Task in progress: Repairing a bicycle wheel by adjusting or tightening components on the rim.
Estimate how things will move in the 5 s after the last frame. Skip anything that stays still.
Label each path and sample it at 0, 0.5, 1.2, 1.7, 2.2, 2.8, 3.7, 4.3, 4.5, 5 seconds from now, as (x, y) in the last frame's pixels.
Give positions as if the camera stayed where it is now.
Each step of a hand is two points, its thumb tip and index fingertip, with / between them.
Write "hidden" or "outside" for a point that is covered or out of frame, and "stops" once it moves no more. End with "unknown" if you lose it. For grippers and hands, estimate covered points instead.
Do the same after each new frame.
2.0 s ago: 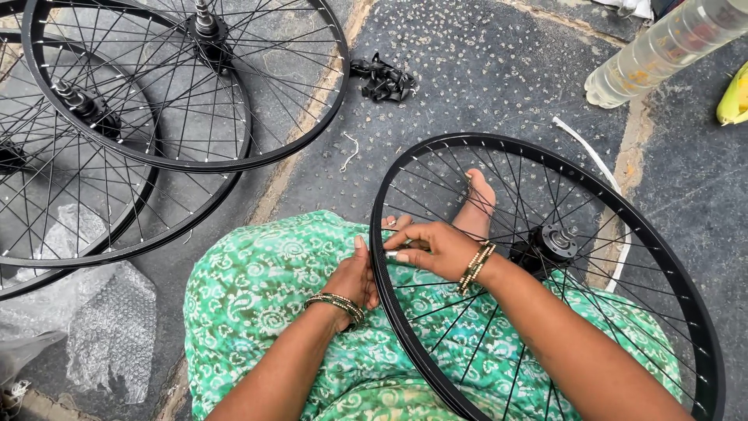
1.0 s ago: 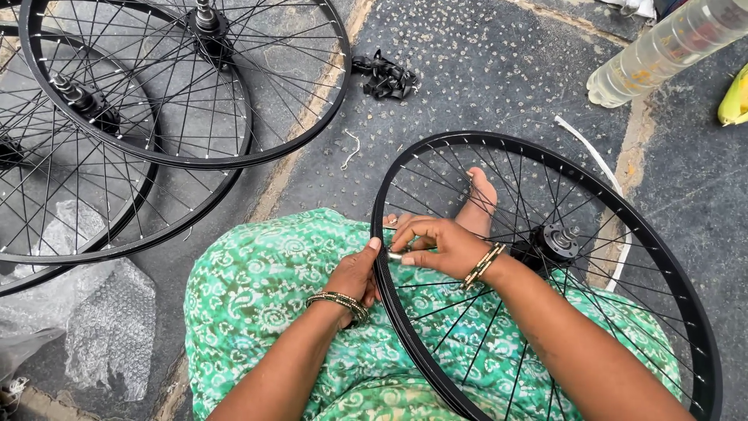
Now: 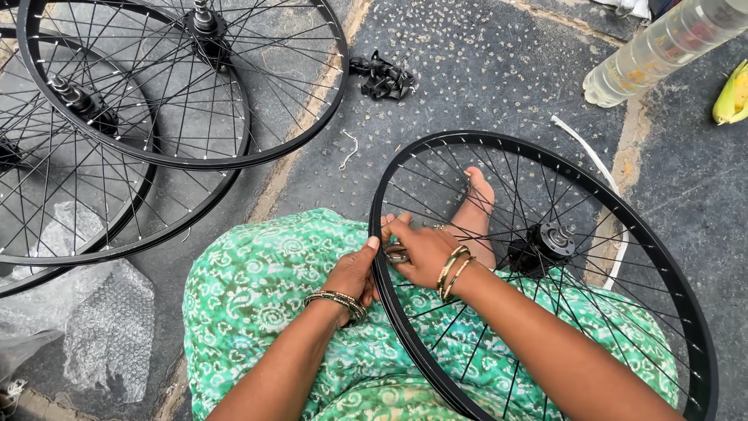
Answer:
right hand: (397, 264)/(390, 236) (395, 264)/(395, 239) (390, 262)/(389, 234) (400, 255)/(394, 246) (399, 268)/(387, 236) (395, 267)/(397, 252) (402, 257)/(391, 241) (399, 255)/(388, 241) (408, 254)/(391, 239) (403, 250)/(387, 245)

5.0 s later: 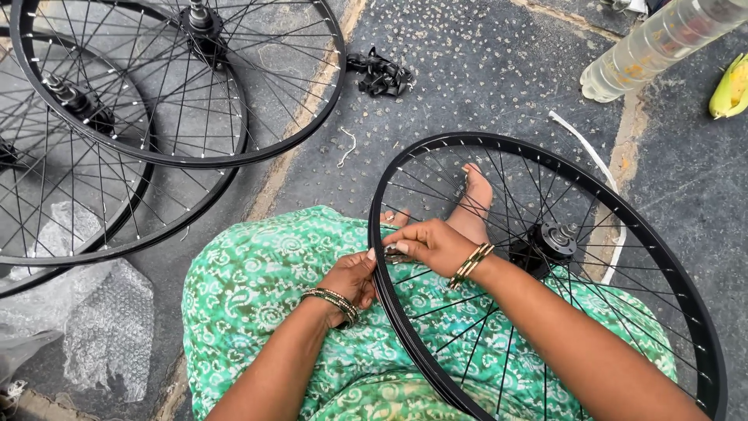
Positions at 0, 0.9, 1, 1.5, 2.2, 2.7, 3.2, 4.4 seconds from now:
left hand: (376, 249)/(382, 271) (376, 245)/(374, 284) (374, 246)/(375, 281) (374, 247)/(379, 280) (374, 246)/(378, 281) stops
right hand: (401, 251)/(385, 245) (394, 268)/(387, 250) (394, 273)/(385, 248) (392, 268)/(393, 249) (403, 262)/(394, 254) (399, 278)/(385, 241) (390, 271)/(390, 242) (407, 279)/(389, 241)

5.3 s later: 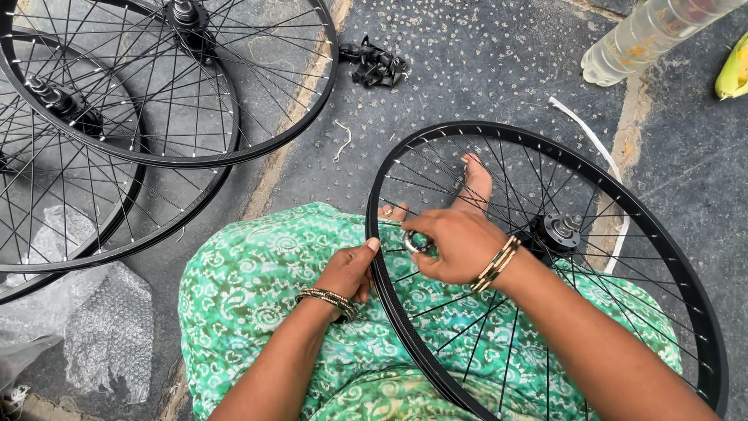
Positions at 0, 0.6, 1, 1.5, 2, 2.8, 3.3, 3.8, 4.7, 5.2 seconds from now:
round metal spoke wrench: (417, 241) (431, 237) (408, 252) (403, 246) (398, 252) (399, 246) (401, 251) (400, 257) stops
left hand: (374, 240)/(377, 274) (372, 238)/(374, 244) (388, 270)/(392, 282) (383, 252)/(388, 269) (385, 253)/(387, 270) (383, 251)/(387, 268) (376, 241)/(388, 272) (376, 242)/(388, 276) (375, 244)/(383, 279) (376, 246)/(383, 281)
right hand: (419, 258)/(407, 225) (434, 256)/(414, 223) (417, 264)/(397, 238) (407, 253)/(390, 238) (404, 262)/(392, 242) (402, 242)/(390, 241) (403, 267)/(396, 240) (407, 259)/(393, 241) (394, 262)/(389, 233) (403, 268)/(393, 246)

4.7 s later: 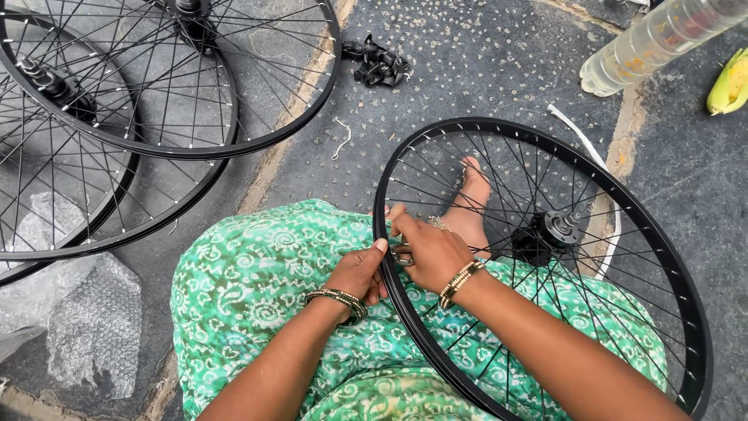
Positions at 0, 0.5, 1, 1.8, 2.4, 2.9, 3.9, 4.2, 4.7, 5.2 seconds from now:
round metal spoke wrench: (402, 254) (406, 253) (403, 253) (408, 254) (408, 254) (408, 251) (435, 236) (407, 219) (398, 223) (400, 232)
left hand: (382, 239)/(388, 275) (383, 241)/(388, 276) (379, 239)/(383, 273) (382, 242)/(382, 276) (386, 241)/(389, 273) (382, 238)/(385, 272) (378, 214)/(404, 220) (377, 217)/(387, 243) (379, 223)/(387, 242) (378, 229)/(390, 244)
right hand: (401, 258)/(397, 229) (411, 263)/(401, 241) (406, 259)/(406, 246) (413, 268)/(397, 242) (406, 265)/(404, 239) (409, 272)/(393, 238) (419, 248)/(420, 239) (401, 223)/(398, 216) (399, 218)/(390, 215) (400, 220)/(388, 224)

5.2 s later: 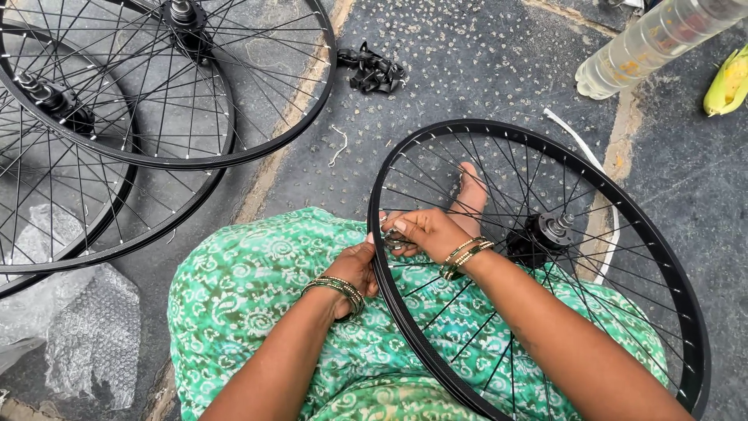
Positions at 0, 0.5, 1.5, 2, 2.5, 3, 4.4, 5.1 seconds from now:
left hand: (374, 237)/(386, 252) (374, 238)/(386, 252) (372, 228)/(381, 270) (370, 230)/(378, 271) (370, 230)/(378, 270) (371, 229)/(380, 271) (371, 230)/(378, 272) (359, 221)/(383, 233)
right hand: (396, 228)/(384, 232) (393, 228)/(379, 229) (404, 235)/(396, 235) (392, 255)/(382, 228) (385, 253)/(389, 227) (398, 246)/(392, 238) (399, 251)/(382, 228) (395, 255)/(391, 248)

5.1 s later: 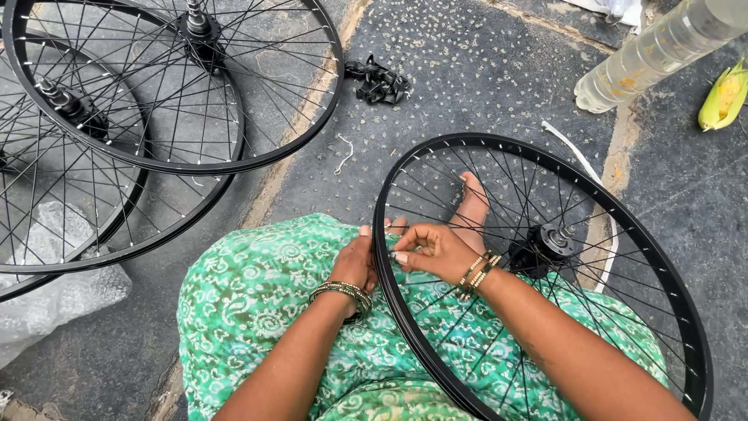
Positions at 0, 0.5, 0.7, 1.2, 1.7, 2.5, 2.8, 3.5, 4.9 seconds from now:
round metal spoke wrench: (400, 256) (426, 266) (415, 231) (394, 245) stops
left hand: (365, 225)/(388, 238) (376, 236)/(381, 248) (376, 235)/(389, 224) (379, 241)/(390, 226) (376, 240)/(389, 228) (371, 243)/(382, 233) (371, 235)/(386, 237) stops
right hand: (400, 259)/(397, 252) (424, 271)/(417, 258) (410, 237)/(406, 222) (398, 243)/(386, 237) (399, 262)/(387, 244) (399, 250)/(388, 239) (392, 264)/(398, 247) (393, 262)/(399, 244) (400, 248)/(389, 241)

